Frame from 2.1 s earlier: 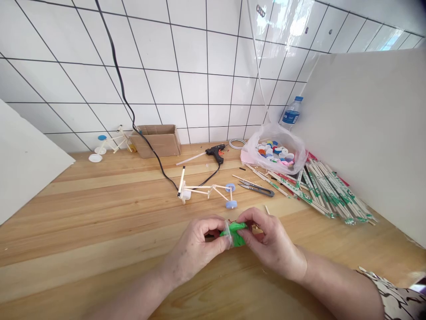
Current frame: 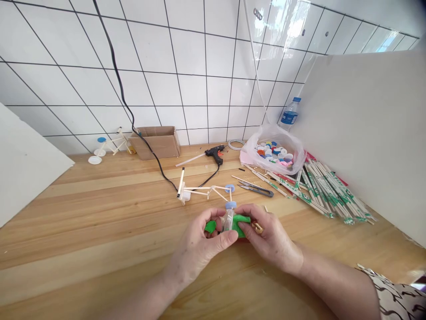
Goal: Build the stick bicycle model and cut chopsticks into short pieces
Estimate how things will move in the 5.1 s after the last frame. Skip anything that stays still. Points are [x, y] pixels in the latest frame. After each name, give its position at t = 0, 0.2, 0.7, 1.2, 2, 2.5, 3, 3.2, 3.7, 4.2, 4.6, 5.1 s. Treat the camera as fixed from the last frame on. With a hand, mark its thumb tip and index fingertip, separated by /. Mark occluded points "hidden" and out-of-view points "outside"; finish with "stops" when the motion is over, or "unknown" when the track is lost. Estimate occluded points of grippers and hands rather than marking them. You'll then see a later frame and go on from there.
clear packet of green clay: [236, 223] [232, 229] [236, 236] [237, 243] [241, 232] [231, 242] [233, 234] [233, 239] [274, 146] [266, 142] [259, 138] [259, 138]
small piece of green clay: [210, 227] [208, 228] [207, 228] [209, 229] [208, 224] [207, 231] [207, 228] [208, 230] [217, 223] [218, 220] [220, 223] [221, 226]
left hand: [234, 231]/[228, 215] [231, 226]/[226, 229] [228, 222]/[226, 229] [230, 225]/[226, 233] [232, 220]/[232, 224] [230, 230]/[225, 242] [227, 225]/[222, 240] [228, 226]/[222, 243] [225, 222]/[231, 222] [227, 224]/[230, 218] [226, 226]/[233, 216] [225, 230]/[228, 205]
right hand: [242, 223]/[234, 216] [240, 229]/[233, 220] [235, 225]/[234, 223] [234, 233]/[230, 232] [237, 214]/[240, 221] [229, 223]/[234, 230] [225, 225]/[233, 228] [223, 226]/[232, 231] [276, 140]/[277, 143] [269, 138]/[268, 139] [268, 160]/[268, 160] [227, 230]/[223, 220]

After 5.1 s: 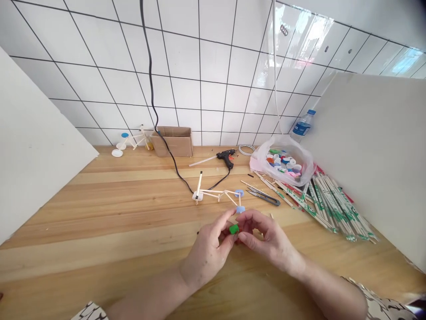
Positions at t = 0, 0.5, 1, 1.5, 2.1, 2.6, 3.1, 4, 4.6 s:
left hand: [237, 234]/[240, 210] [239, 239]/[245, 220] [239, 233]/[246, 230] [239, 236]/[242, 231] [238, 235]/[238, 230] [236, 231]/[247, 226] [240, 239]/[248, 223] [238, 235]/[244, 237] [237, 234]/[244, 232]
right hand: [239, 234]/[236, 225] [241, 228]/[240, 230] [244, 228]/[239, 230] [243, 225]/[243, 237] [242, 224]/[241, 236] [244, 226]/[237, 232] [242, 229]/[239, 238] [242, 230]/[240, 243] [243, 230]/[239, 241]

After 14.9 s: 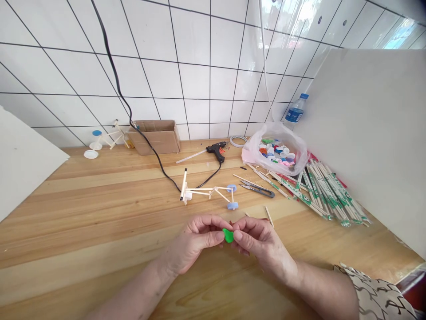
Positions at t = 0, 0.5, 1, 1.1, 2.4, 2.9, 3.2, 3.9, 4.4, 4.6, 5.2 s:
right hand: [235, 232]/[233, 240] [236, 225]/[235, 239] [227, 242]/[230, 233] [228, 242]/[230, 234] [234, 239]/[229, 231] [235, 239]/[228, 231] [236, 239]/[226, 230] [237, 237]/[232, 230] [237, 245]/[232, 232] [236, 245]/[232, 232] [233, 245]/[233, 231]

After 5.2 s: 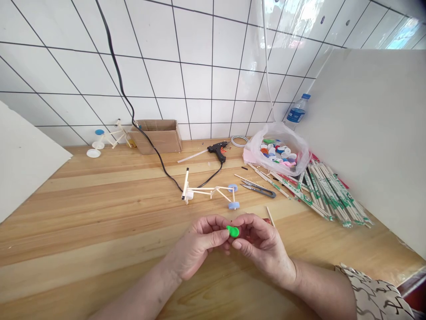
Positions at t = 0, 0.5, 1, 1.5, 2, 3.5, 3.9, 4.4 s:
left hand: [232, 233]/[233, 233] [230, 231]/[230, 227] [231, 232]/[230, 230] [229, 229]/[228, 227] [234, 230]/[234, 231] [234, 230]/[235, 233] [232, 227]/[233, 231] [231, 226]/[232, 224]
right hand: [235, 245]/[234, 230] [235, 239]/[231, 232] [235, 240]/[232, 233] [235, 236]/[230, 223] [234, 233]/[232, 227] [234, 241]/[229, 229] [232, 241]/[230, 229] [234, 224]/[236, 236]

